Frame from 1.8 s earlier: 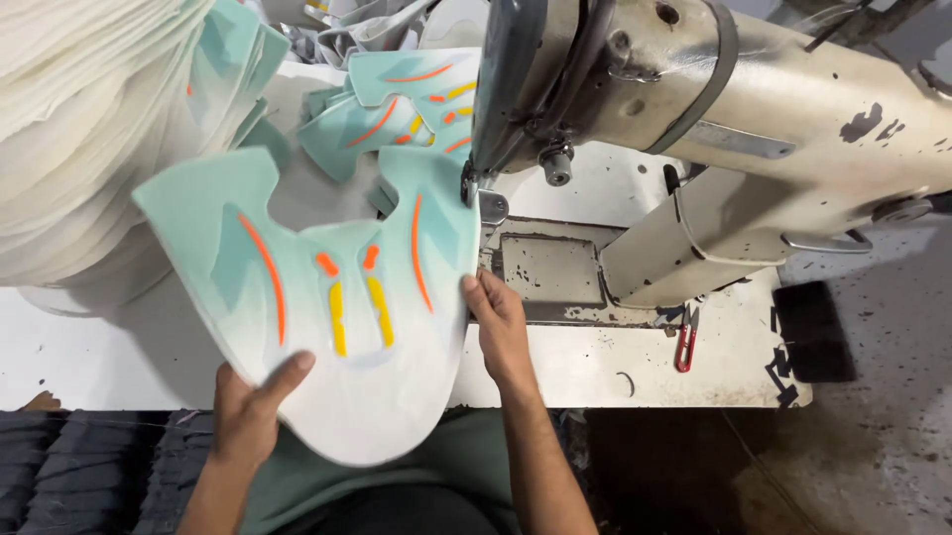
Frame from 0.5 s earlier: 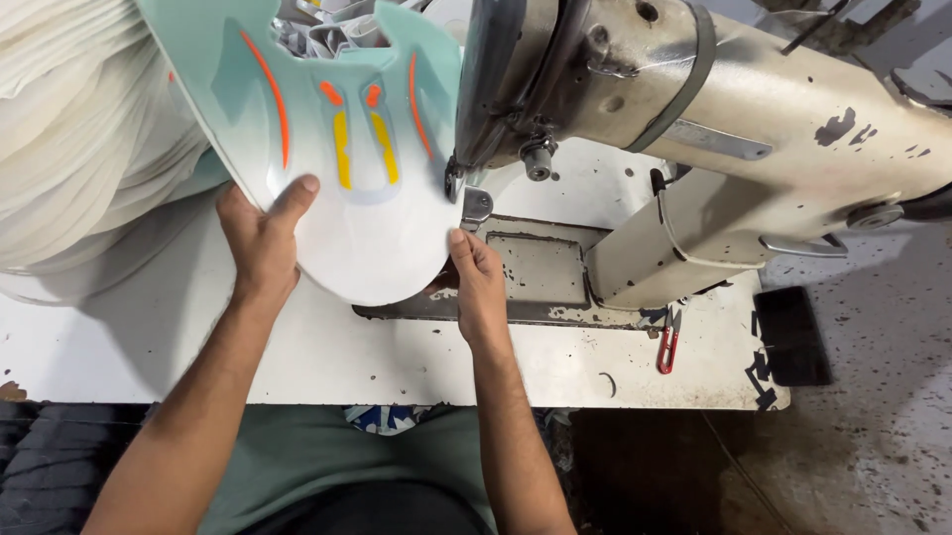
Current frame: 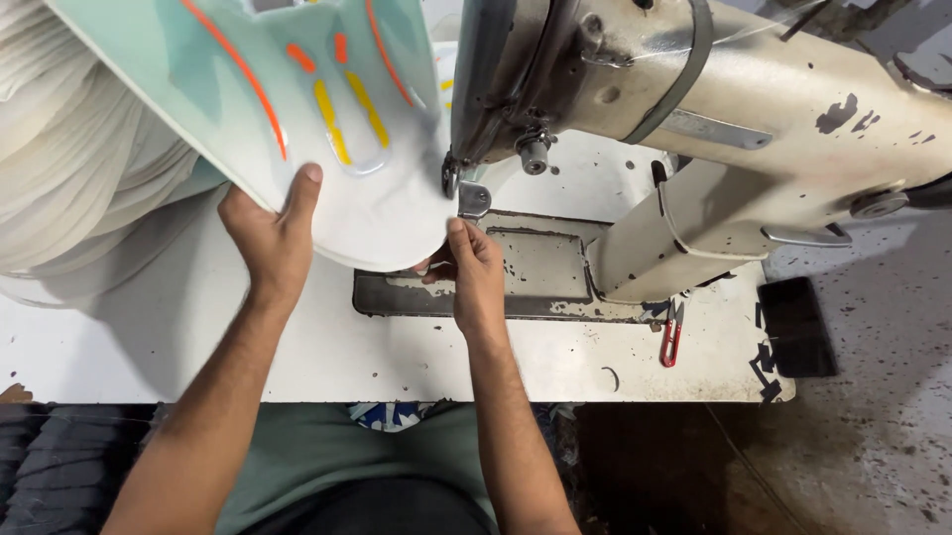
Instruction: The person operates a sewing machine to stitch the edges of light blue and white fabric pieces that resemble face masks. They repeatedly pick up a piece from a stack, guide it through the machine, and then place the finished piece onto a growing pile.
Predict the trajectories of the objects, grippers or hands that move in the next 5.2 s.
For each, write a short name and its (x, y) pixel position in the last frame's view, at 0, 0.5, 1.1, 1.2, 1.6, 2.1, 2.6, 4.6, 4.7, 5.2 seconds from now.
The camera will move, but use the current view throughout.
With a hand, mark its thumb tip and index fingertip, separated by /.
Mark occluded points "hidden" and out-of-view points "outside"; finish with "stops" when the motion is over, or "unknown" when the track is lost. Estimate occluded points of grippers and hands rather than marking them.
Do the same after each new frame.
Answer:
mint and white fabric shoe upper: (345, 107) (313, 114) (304, 211) (320, 232) (340, 225) (348, 163) (346, 116) (368, 130) stops
mint and white fabric shoe upper: hidden hidden hidden hidden hidden hidden hidden (53, 145) (264, 338) (342, 367)
left hand: (314, 168)/(292, 149) (321, 221)/(311, 215) (207, 292)/(276, 279) (249, 317)/(281, 314) (354, 347)/(338, 294) (383, 277)/(334, 207) (399, 207)/(340, 147) (132, 378)/(106, 334) (179, 405)/(157, 367) (310, 452)/(302, 400)
right hand: (456, 218)/(433, 236) (455, 216)/(440, 243) (438, 241)/(426, 229) (450, 239)/(435, 224) (452, 235)/(436, 227) (452, 232)/(432, 242) (454, 241)/(429, 246) (433, 343)/(411, 323) (465, 305)/(435, 282) (452, 230)/(439, 243)

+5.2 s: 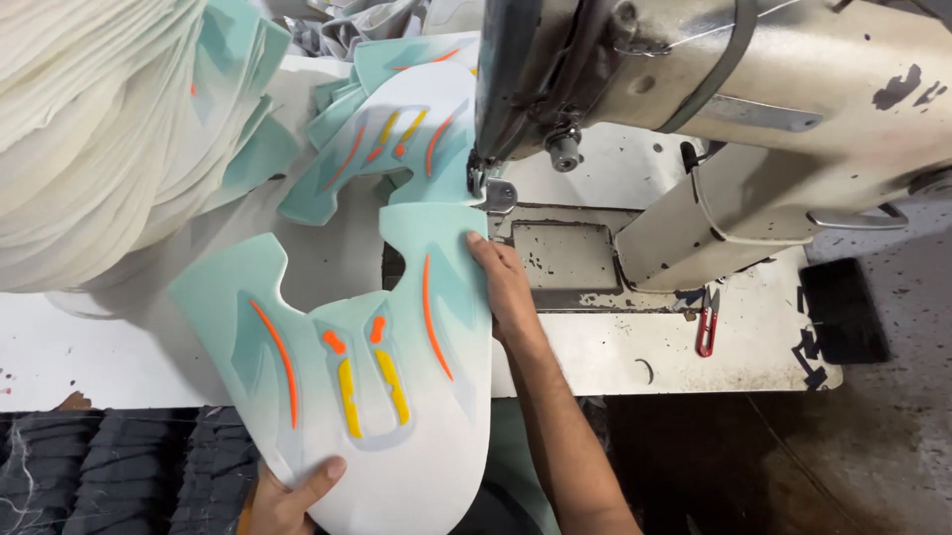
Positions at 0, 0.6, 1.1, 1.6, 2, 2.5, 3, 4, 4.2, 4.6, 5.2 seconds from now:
mint and white fabric shoe upper: (397, 135) (397, 135) (397, 135) (451, 116) (449, 98) stops
mint and white fabric shoe upper: (367, 379) (359, 341) (364, 333) (397, 337) (370, 332) (363, 302) (366, 218) (355, 98) (333, 127) (325, 201) (364, 233)
left hand: (339, 465)/(328, 412) (323, 416)/(321, 377) (332, 397)/(327, 379) (357, 386)/(345, 376) (343, 390)/(332, 382) (319, 366)/(311, 334) (322, 282)/(302, 247) (356, 196)/(331, 173) (372, 243)/(354, 224) (407, 309)/(392, 280) (375, 348)/(363, 288)
right hand: (474, 236)/(461, 248) (681, 243)/(703, 219) (730, 224)/(780, 213) (489, 113)/(492, 95) (533, 218)/(518, 212) (476, 274)/(464, 280) (487, 235)/(463, 247) (488, 225)/(469, 249) (488, 226)/(467, 249) (456, 252)/(442, 246) (478, 234)/(459, 235)

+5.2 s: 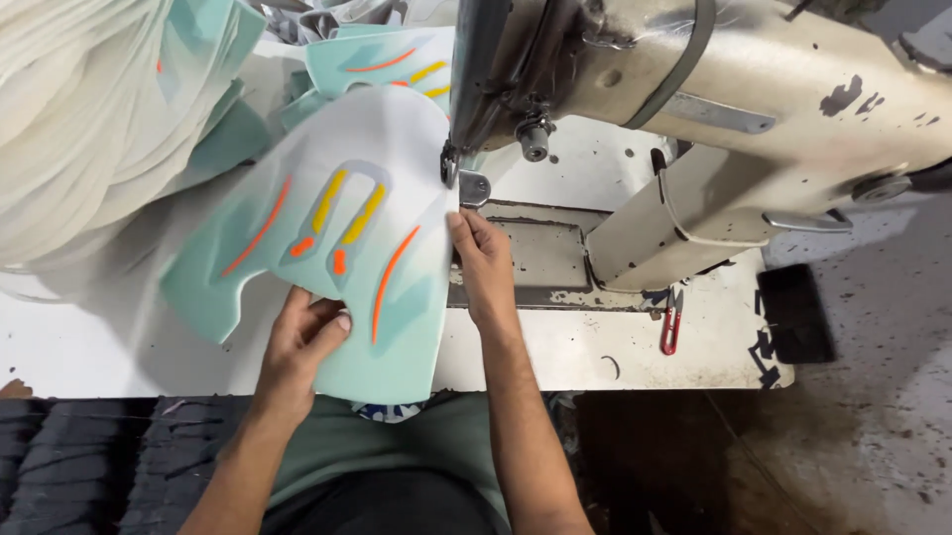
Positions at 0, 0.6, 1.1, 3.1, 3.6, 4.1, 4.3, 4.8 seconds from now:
mint and white fabric shoe upper: (342, 214) (341, 163) (339, 117) (372, 130) stops
mint and white fabric shoe upper: hidden hidden hidden hidden (282, 344) (346, 377) (344, 364) (346, 320)
left hand: (350, 324)/(340, 267) (390, 287)/(347, 216) (395, 216)/(351, 157) unknown
right hand: (454, 216)/(436, 218) (452, 214)/(432, 224) (449, 217)/(433, 229) (498, 339)/(484, 340) (458, 287)/(424, 246) (456, 231)/(437, 259) (453, 220)/(435, 249) (713, 214)/(758, 205)

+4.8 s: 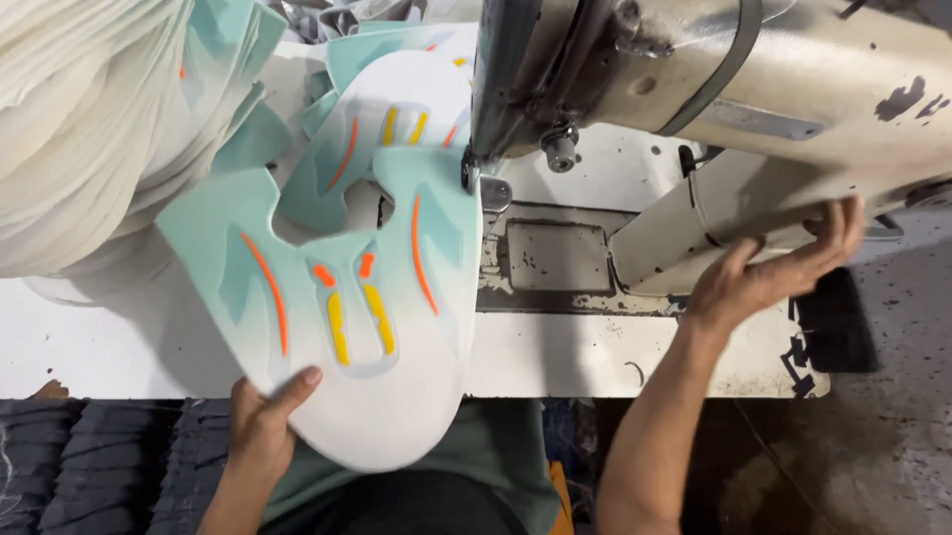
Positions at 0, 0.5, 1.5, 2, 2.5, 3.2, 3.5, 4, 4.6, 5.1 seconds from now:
mint and white fabric shoe upper: (405, 131) (405, 131) (413, 79) (441, 100) (453, 84) (461, 75) stops
mint and white fabric shoe upper: (357, 312) (359, 305) (384, 283) (372, 307) (382, 301) (361, 313) (355, 303) (349, 233) (359, 160) (361, 100)
left hand: (315, 377)/(313, 342) (327, 357)/(319, 352) (350, 349)/(343, 352) (341, 359)/(340, 351) (350, 349)/(344, 339) (325, 374)/(321, 348) (300, 360)/(296, 325) (288, 275)/(276, 240) (306, 208)/(284, 169) (315, 152)/(291, 122)
right hand: (745, 216)/(795, 208) (591, 204)/(604, 167) (474, 127)/(483, 99) (502, 147)/(493, 127) (482, 150)/(470, 127) (531, 236)/(500, 248) (472, 265)/(453, 277) (472, 218)/(450, 236) (478, 214)/(449, 227) (475, 205)/(445, 221)

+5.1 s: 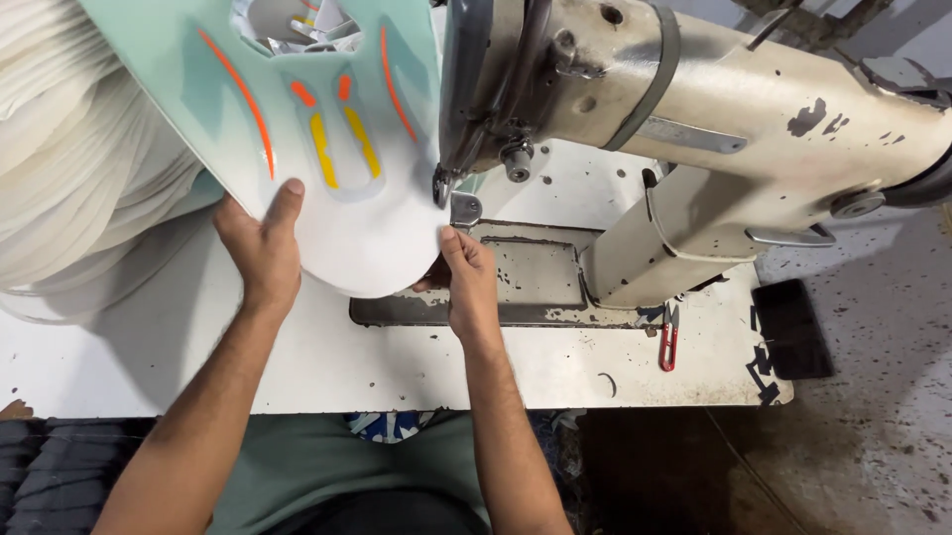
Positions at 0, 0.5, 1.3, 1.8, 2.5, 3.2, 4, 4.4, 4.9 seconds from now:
mint and white fabric shoe upper: (339, 137) (313, 132) (309, 228) (332, 246) (339, 182) (340, 111) (375, 154) stops
left hand: (299, 184)/(278, 158) (304, 210)/(279, 188) (214, 295)/(289, 255) (356, 357)/(332, 295) (371, 274)/(343, 236) (384, 181)/(346, 144) (231, 96)/(153, 20) unknown
right hand: (448, 227)/(422, 244) (448, 227)/(422, 244) (430, 258)/(417, 243) (441, 246)/(422, 242) (439, 249)/(420, 246) (462, 251)/(451, 254) (690, 312)/(714, 277) (543, 356)/(531, 344) (443, 369)/(430, 362)

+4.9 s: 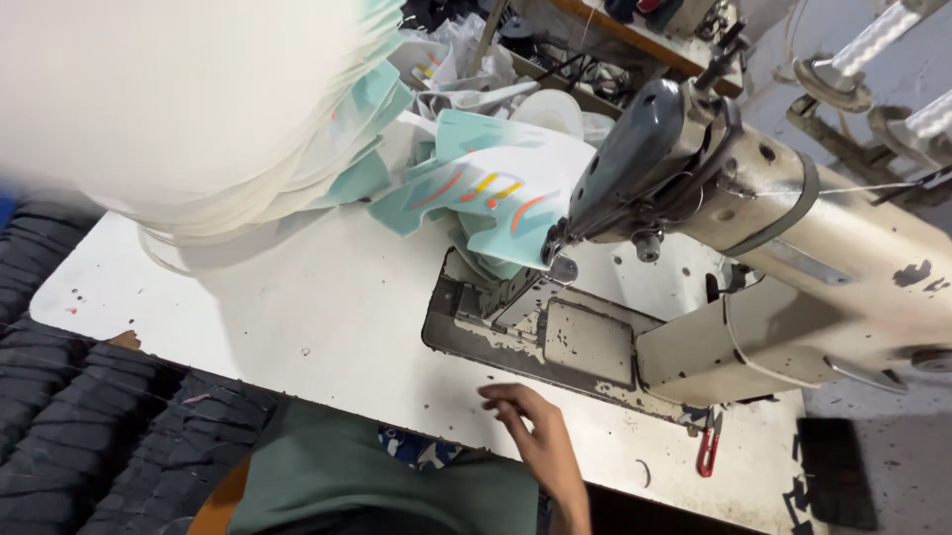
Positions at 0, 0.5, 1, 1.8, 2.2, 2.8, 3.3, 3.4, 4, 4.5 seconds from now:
mint and white fabric shoe upper: (488, 192) (488, 192) (488, 192) (488, 192) (488, 192) (483, 204) (525, 192) stops
mint and white fabric shoe upper: (149, 67) (403, 380) (390, 400) (396, 375) (409, 350) (428, 345) (438, 363) (431, 360) (407, 339) (414, 297)
left hand: (107, 366)/(110, 320) (329, 426)/(330, 388) (341, 473)/(342, 422) (348, 462)/(355, 425) (363, 416)/(350, 374) (392, 397)/(386, 391) (396, 414)/(392, 405) (396, 416)/(390, 406) (353, 389)/(348, 351) (366, 334)/(352, 298)
right hand: (497, 401)/(485, 391) (541, 328)/(527, 323) (522, 314)/(503, 316) (525, 280)/(505, 309) (787, 355)/(825, 351) (562, 249)/(561, 223) (538, 278)/(541, 247) (550, 287)/(558, 261) (514, 322)/(493, 323) (518, 289)/(495, 302)

